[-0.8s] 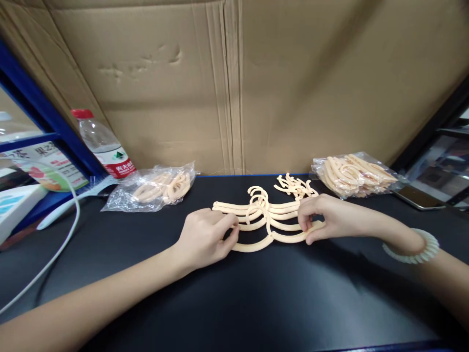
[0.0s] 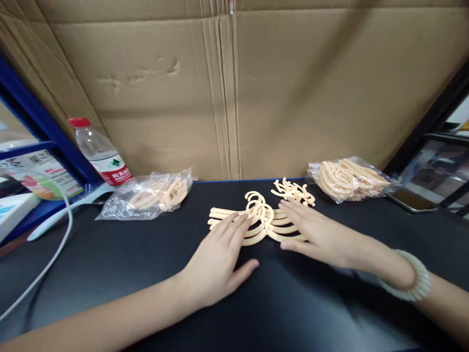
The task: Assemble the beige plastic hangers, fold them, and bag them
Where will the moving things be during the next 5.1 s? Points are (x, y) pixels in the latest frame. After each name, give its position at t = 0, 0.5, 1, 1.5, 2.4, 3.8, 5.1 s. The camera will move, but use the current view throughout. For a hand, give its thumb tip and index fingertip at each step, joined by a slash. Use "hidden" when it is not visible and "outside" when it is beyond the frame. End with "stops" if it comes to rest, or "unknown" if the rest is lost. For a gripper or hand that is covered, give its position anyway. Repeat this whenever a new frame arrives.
beige folding hanger: (266, 232) (253, 228) (235, 208) (263, 202) (253, 199) stops
beige folding hanger: (265, 225) (254, 222) (236, 203) (263, 198) (254, 195) stops
beige folding hanger: (262, 218) (252, 216) (234, 198) (261, 194) (253, 191) stops
beige folding hanger: (259, 214) (251, 211) (233, 195) (259, 191) (252, 189) stops
beige folding hanger: (256, 211) (248, 208) (231, 193) (257, 188) (251, 187) stops
left hand: (253, 256)/(252, 222) (248, 262)/(238, 219) (238, 229)/(222, 202) (266, 218)/(250, 194) (239, 204)/(242, 193) (234, 210)/(241, 204) unknown
right hand: (279, 243)/(275, 210) (258, 239)/(265, 209) (237, 214)/(244, 193) (267, 206)/(270, 188) (260, 207)/(263, 188) (269, 196)/(262, 197) (270, 195)/(265, 198)

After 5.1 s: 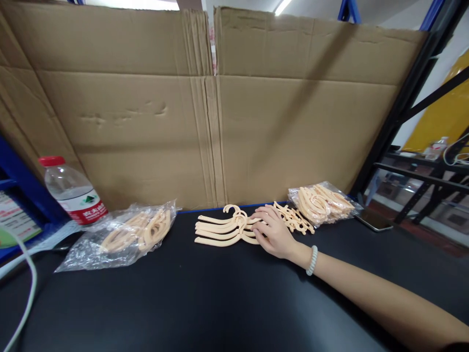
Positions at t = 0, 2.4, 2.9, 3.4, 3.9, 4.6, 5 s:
small beige hanger clip: hidden hidden hidden hidden (297, 222) (295, 212) (286, 219)

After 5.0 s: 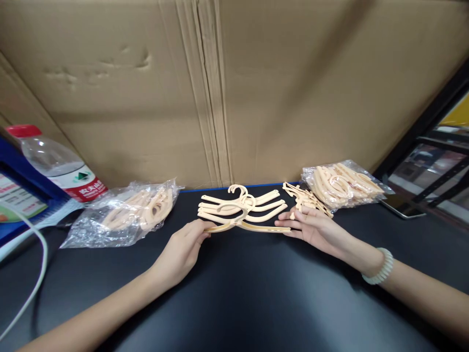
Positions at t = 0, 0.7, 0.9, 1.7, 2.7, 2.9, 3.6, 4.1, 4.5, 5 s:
beige folding hanger: (239, 223) (238, 221) (239, 221) (238, 211) (244, 257) (247, 258) (244, 251) stops
small beige hanger clip: (300, 203) (297, 212) (296, 212) (307, 204) (320, 249) (323, 249) (319, 243) (318, 239) stops
left hand: (206, 233)/(216, 231) (206, 232)/(215, 229) (206, 232)/(215, 230) (204, 235)/(219, 226) (208, 268)/(202, 275) (200, 270)/(199, 268) (193, 260)/(189, 261) (197, 250)/(191, 251) (200, 231)/(198, 232) (199, 231)/(198, 232)
right hand: (294, 212)/(292, 218) (291, 219)/(292, 223) (290, 219)/(293, 222) (292, 216)/(292, 215) (316, 247)/(319, 245) (320, 247)/(321, 244) (314, 241)/(320, 239) (315, 219)/(314, 219) (319, 199)/(313, 202) (313, 201)/(307, 203)

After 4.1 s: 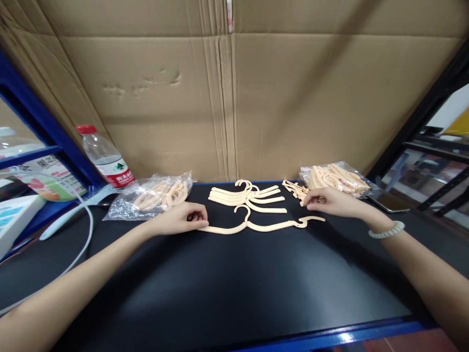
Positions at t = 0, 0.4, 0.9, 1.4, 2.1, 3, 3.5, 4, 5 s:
beige folding hanger: (247, 202) (247, 202) (247, 202) (247, 202) (247, 202) (235, 183) (241, 194) (243, 198) (244, 199)
small beige hanger clip: hidden hidden hidden hidden (312, 183) (310, 189) (299, 194) stops
left hand: (209, 224)/(205, 227) (212, 211)/(210, 213) (211, 211)/(210, 214) (210, 208)/(211, 207) (215, 205)/(218, 204) (208, 198)/(210, 194) (212, 204)/(217, 203) stops
right hand: (306, 206)/(307, 207) (311, 192)/(307, 195) (307, 194)/(303, 196) (304, 193)/(305, 198) (306, 183)/(309, 186) (295, 197)/(296, 199) (292, 203)/(295, 207) (290, 207)/(289, 208) (290, 208)/(293, 210)

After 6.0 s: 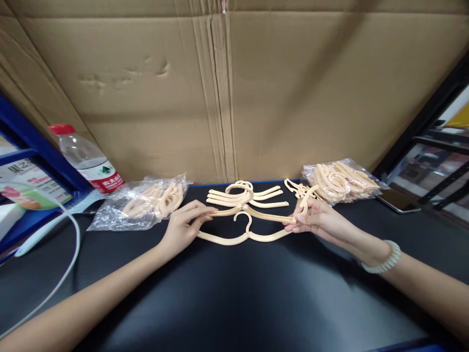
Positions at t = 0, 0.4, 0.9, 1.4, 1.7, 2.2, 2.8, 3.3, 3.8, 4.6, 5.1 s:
beige folding hanger: (248, 235) (248, 235) (248, 235) (248, 235) (248, 235) (248, 235) (248, 225) stops
beige folding hanger: (243, 208) (245, 197) (246, 198) (259, 246) (251, 240) (250, 240) (250, 231) stops
beige folding hanger: (248, 201) (248, 201) (248, 201) (248, 201) (248, 201) (248, 201) (248, 201) (248, 201) (248, 201) (247, 201) (240, 183)
small beige hanger clip: (305, 202) (314, 197) (322, 188) (331, 222) (320, 233) (315, 225) stops
left hand: (209, 214)/(219, 212) (210, 215)/(219, 211) (208, 217)/(207, 220) (214, 248)/(210, 251) (206, 247)/(201, 253) (220, 253)/(226, 239) (244, 279)/(249, 232) (244, 277)/(247, 230) (217, 216)/(224, 203) (231, 202)/(230, 203) (229, 194)/(226, 194)
right hand: (293, 216)/(299, 215) (297, 202)/(293, 203) (317, 191)/(311, 189) (324, 223)/(321, 224) (316, 234)/(315, 232) (303, 222)/(294, 215) (274, 254)/(271, 218) (275, 253)/(269, 215) (310, 189)/(301, 190) (303, 199)/(297, 199) (309, 189)/(302, 190)

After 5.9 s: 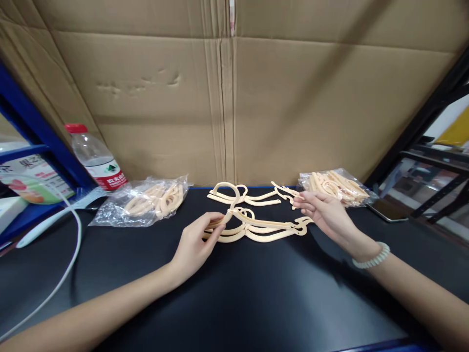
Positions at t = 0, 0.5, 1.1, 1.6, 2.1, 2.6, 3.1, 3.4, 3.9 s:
beige folding hanger: (232, 209) (231, 211) (230, 214) (232, 217) (235, 221) (234, 211) (224, 199) (244, 228) (245, 238)
small beige hanger clip: (295, 195) (301, 199) (298, 206) (295, 210) (295, 206) (303, 203) (301, 203) (313, 233) (312, 236)
left hand: (222, 225)/(224, 220) (222, 224)/(223, 220) (222, 223)/(223, 220) (222, 226)/(224, 222) (222, 226)/(225, 223) (223, 227)/(225, 222) (217, 218)/(217, 213) (226, 235)/(228, 236) (226, 249)/(225, 252)
right hand: (302, 193)/(298, 196) (292, 209)/(291, 207) (293, 216)/(293, 217) (289, 220)/(291, 221) (285, 221)/(290, 221) (285, 217)/(289, 217) (302, 208)/(300, 206) (310, 232)/(310, 232) (309, 234)/(313, 237)

